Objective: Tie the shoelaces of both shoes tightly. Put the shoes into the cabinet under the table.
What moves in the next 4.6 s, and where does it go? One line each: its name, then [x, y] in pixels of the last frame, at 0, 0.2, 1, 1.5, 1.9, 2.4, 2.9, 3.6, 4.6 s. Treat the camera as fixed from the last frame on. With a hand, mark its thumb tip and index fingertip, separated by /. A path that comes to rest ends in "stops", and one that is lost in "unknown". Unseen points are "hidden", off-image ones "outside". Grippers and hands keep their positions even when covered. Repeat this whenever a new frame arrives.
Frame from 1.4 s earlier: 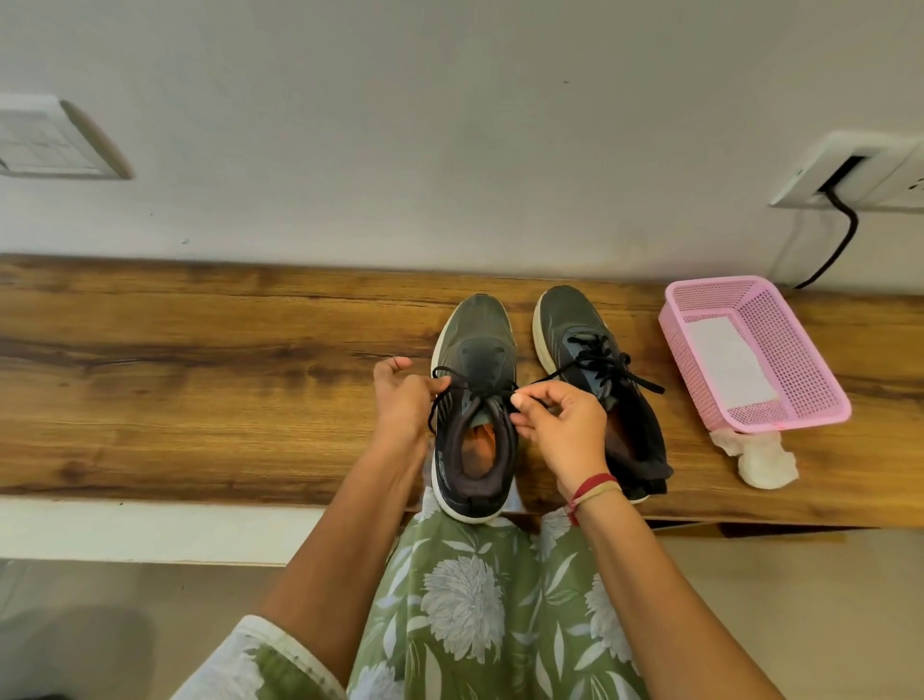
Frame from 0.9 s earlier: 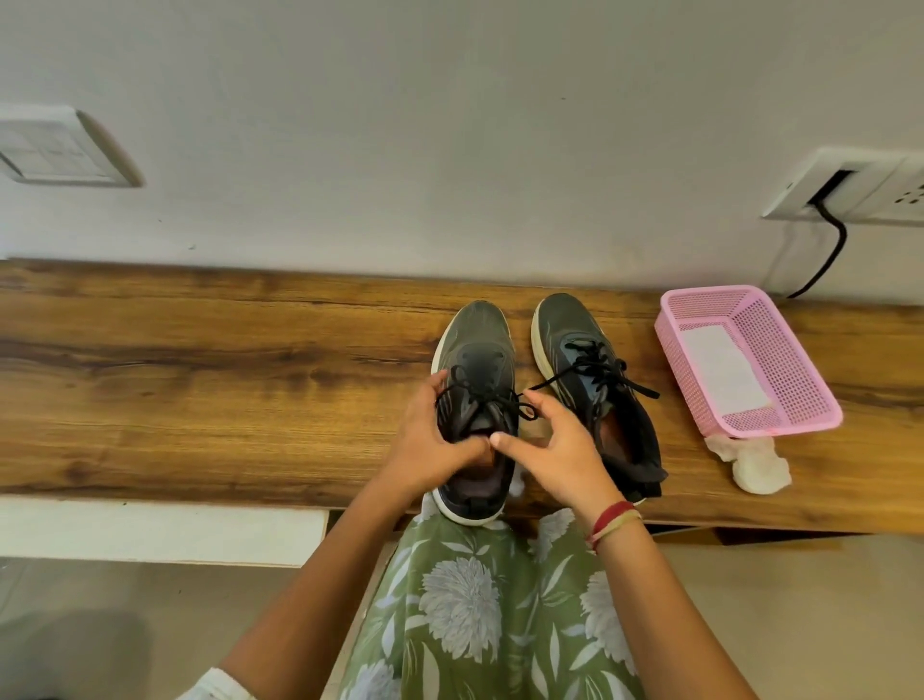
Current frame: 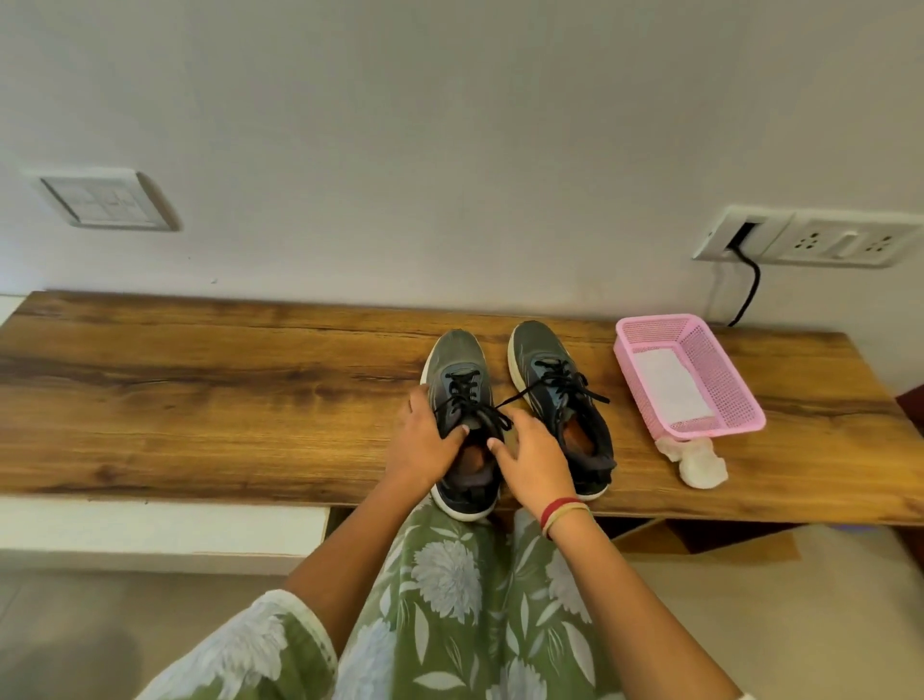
grey and black sneaker: [462, 416] [465, 422] [470, 436] [468, 407] [466, 411] [442, 530] outside [424, 616] [427, 513]
grey and black sneaker: [560, 403] [560, 403] [560, 403] [562, 399] [562, 401] [562, 514] outside [494, 596] [474, 508]
left hand: [467, 426]/[429, 396] [480, 428]/[443, 383] [481, 449]/[433, 412] [485, 429]/[451, 370] [468, 441]/[440, 381] [416, 527]/[431, 500] outside/[373, 677] [416, 599]/[407, 577] [412, 534]/[399, 508]
right hand: [491, 437]/[503, 406] [520, 427]/[533, 390] [614, 421]/[631, 391] [561, 412]/[574, 379] [568, 430]/[579, 385] [601, 516]/[594, 511] outside/[592, 689] [505, 593]/[507, 588] [482, 529]/[500, 506]

